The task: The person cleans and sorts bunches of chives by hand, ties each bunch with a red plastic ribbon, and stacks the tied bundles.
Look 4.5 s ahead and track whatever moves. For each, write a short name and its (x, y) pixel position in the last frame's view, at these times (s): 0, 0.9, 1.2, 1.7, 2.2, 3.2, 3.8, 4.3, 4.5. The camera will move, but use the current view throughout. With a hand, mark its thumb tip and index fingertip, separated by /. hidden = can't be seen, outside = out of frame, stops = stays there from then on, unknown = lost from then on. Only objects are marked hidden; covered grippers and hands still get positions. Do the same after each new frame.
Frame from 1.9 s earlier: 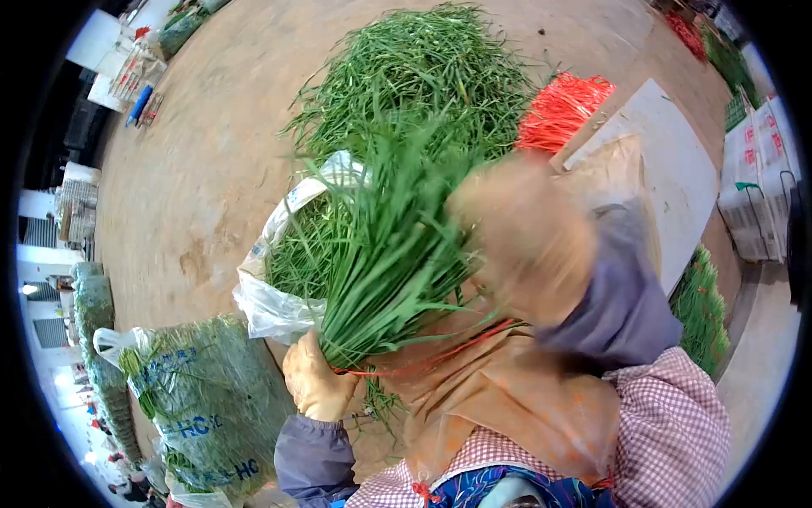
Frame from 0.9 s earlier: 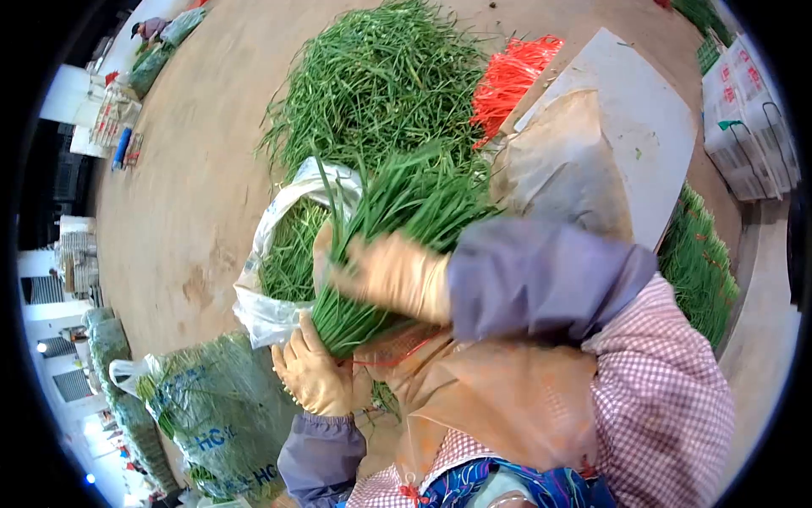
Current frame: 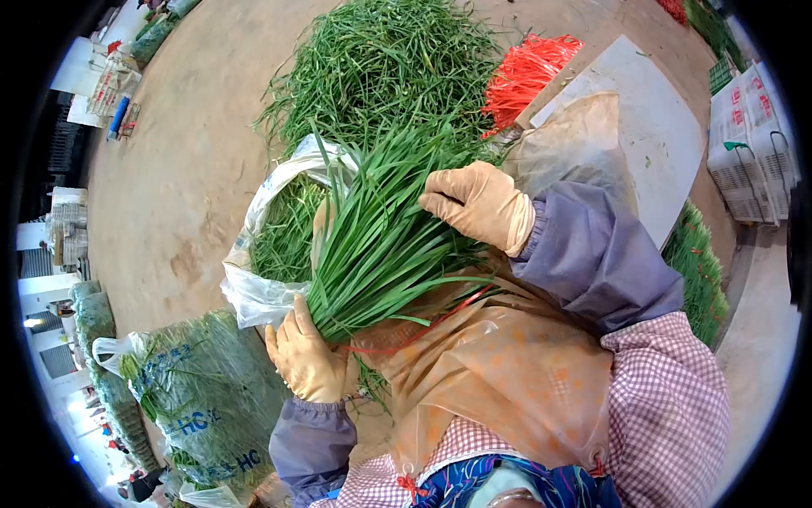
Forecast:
chive bundle tied with red ribbon: (378, 244) (348, 268) (351, 275) (345, 278) (346, 277) (341, 274) (319, 254) (644, 191) (781, 302)
left hand: (345, 339)/(298, 296) (336, 385)/(369, 355) (333, 382)/(369, 355) (325, 370)/(366, 346) (324, 353)/(367, 329) (309, 337)/(350, 307) (321, 261)/(348, 238) (596, 248)/(533, 166) (685, 268)/(579, 173)
right hand: (419, 205)/(433, 201) (475, 145)/(468, 133) (386, 225)/(401, 206) (376, 201)/(367, 187) (435, 201)/(426, 194) (447, 180)/(441, 174) (514, 131)/(511, 102) (667, 295)/(696, 273) unknown

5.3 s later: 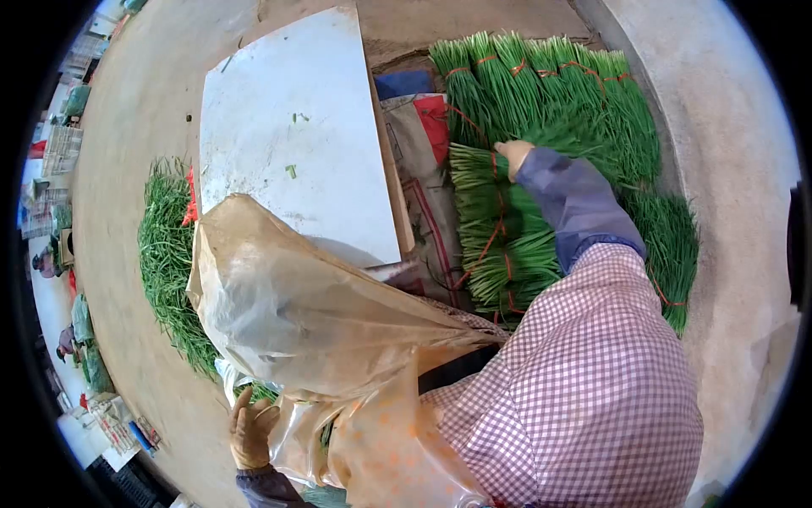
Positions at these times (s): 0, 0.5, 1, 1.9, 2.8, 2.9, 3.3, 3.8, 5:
open white plastic bag of chives: (241, 385) (241, 385) (241, 385) (241, 385) (241, 385) (241, 385) (241, 385) (241, 385) (261, 435)
left hand: (240, 408)/(246, 390) (269, 377)/(274, 368) (273, 384)/(270, 372) (273, 380)/(271, 373) (280, 396)/(280, 386) (276, 400)/(276, 387) (277, 423)/(269, 403) (252, 458)/(240, 437) (281, 437)/(281, 431)
right hand: (518, 171)/(497, 145) (509, 173)/(498, 147) (515, 162)/(523, 141) (643, 188)/(641, 185) (591, 204)/(593, 200) (597, 206)/(599, 201) (570, 42)/(556, 39) (178, 255)/(179, 244) (167, 377)/(164, 378)

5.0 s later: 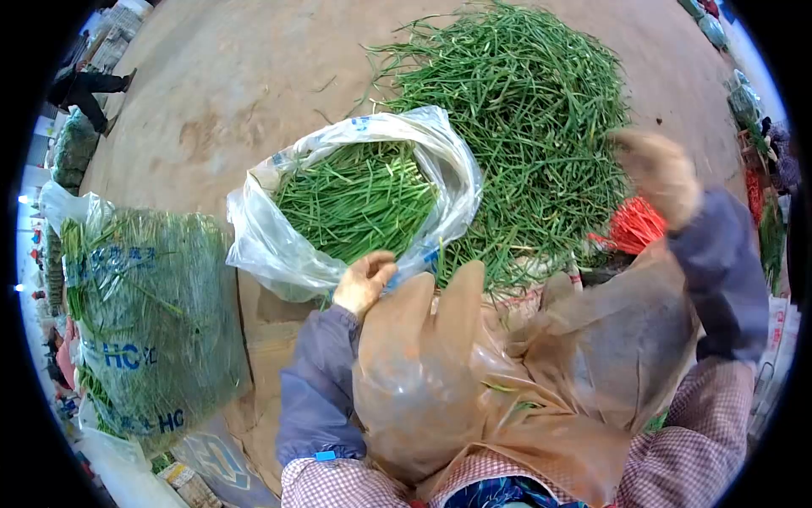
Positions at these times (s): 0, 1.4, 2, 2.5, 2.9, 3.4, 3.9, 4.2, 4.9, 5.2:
untied bunch of chives: hidden hidden hidden hidden (388, 194) (389, 214) (395, 214) (389, 221) (376, 232) (380, 231)
open white plastic bag of chives: (355, 203) (371, 206) (371, 213) (370, 209) (372, 195) stops
left hand: (396, 271)/(393, 259) (412, 238)/(403, 199) (408, 238)/(398, 190) (395, 217)/(392, 173) (382, 207)/(373, 162) (404, 251)/(402, 206) (423, 239)/(413, 193) (408, 246)/(398, 207) (388, 263)/(378, 229) (363, 247)/(357, 218)
right hand: (626, 165)/(617, 147) (435, 225)/(435, 230) (451, 226)/(453, 230) (456, 212)/(460, 213) (436, 204)/(449, 187) (421, 196)/(427, 193) (423, 209)/(433, 201) (394, 222)/(420, 198) (364, 234)/(377, 192) (370, 233)/(374, 220)

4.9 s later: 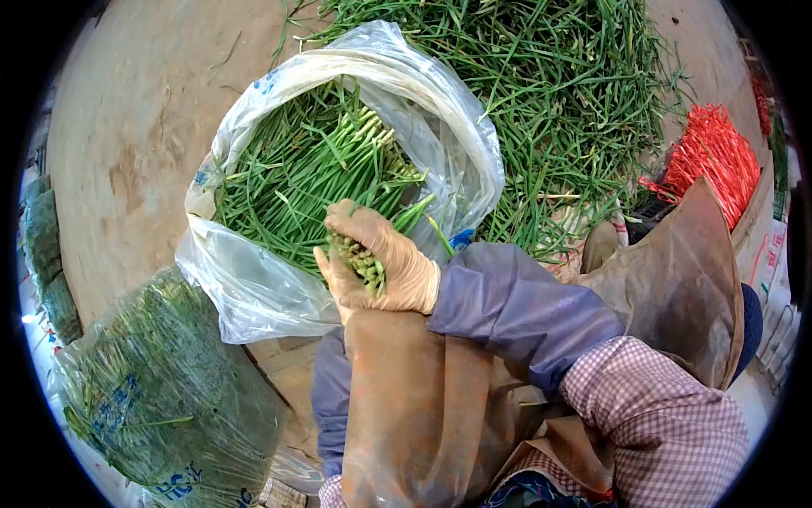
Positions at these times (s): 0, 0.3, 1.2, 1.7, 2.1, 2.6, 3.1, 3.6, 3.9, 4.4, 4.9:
untied bunch of chives: (355, 260) (361, 266) (412, 268) (390, 289) (562, 300) hidden outside outside outside outside outside
left hand: (386, 275)/(357, 239) (345, 292)/(322, 245) (390, 252)/(391, 234) (388, 235)/(404, 227) (381, 248)/(379, 230) unknown
right hand: (339, 291)/(333, 228) (348, 273)/(347, 254) (408, 249)/(419, 219) (375, 295)/(372, 276) (711, 233)/(693, 134) unknown

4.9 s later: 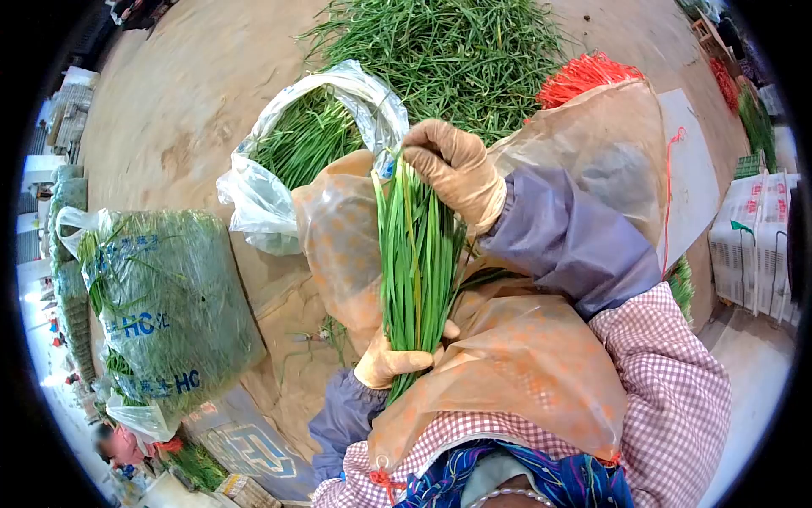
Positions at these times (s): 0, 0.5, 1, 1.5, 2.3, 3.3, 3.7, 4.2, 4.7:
untied bunch of chives: (416, 267) (410, 261) (399, 279) (387, 278) (357, 283) (360, 272) (386, 276) (406, 277) (419, 280)
left hand: (427, 362)/(445, 316) (418, 367)/(427, 337) (406, 373)/(411, 342) (382, 376)/(398, 353) (365, 379)/(388, 320) (365, 365)/(379, 356) (377, 367)/(393, 336) (395, 372)/(396, 324) (402, 370)/(400, 309)
right hand: (404, 154)/(405, 145) (455, 173)/(435, 130) (437, 192)/(432, 175) (496, 73)/(494, 75) (482, 167)/(459, 173) (399, 180)/(378, 165) (435, 148)/(420, 148) (433, 170)/(423, 156) (415, 205)/(412, 196)

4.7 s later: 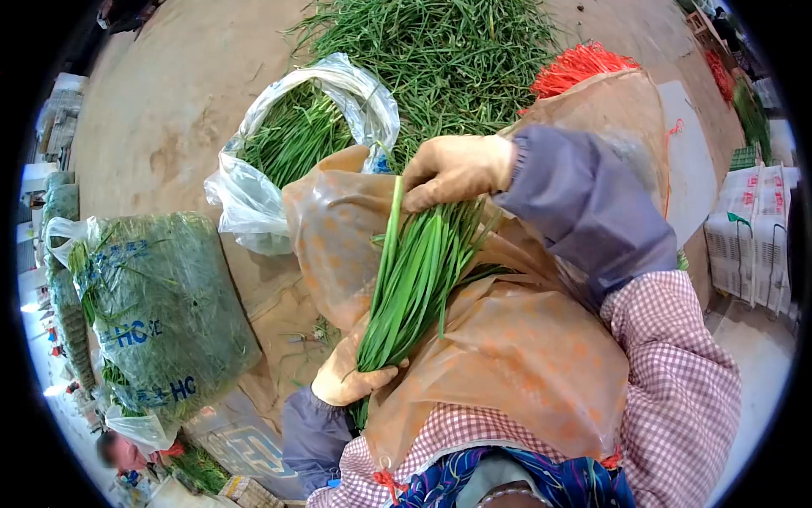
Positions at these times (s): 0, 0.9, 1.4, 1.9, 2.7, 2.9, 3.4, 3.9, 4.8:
untied bunch of chives: (412, 282) (396, 288) (355, 250) (448, 284) (459, 281) (450, 288) (455, 282) (446, 275) (451, 267)
left hand: (397, 376)/(393, 311) (385, 381)/(396, 344) (379, 348)/(361, 294) (410, 397)/(393, 317) (431, 280)/(446, 256) (430, 279)/(438, 259) (448, 312)/(447, 259) (427, 299)/(435, 259) (442, 307)/(439, 265)
right hand: (406, 204)/(403, 193) (508, 71)/(497, 73) (467, 189)/(434, 203) (470, 151)/(400, 179) (525, 285)/(495, 199) (471, 285)/(448, 242) (448, 234)/(440, 218) (457, 252)/(456, 186) (460, 177)/(459, 171)

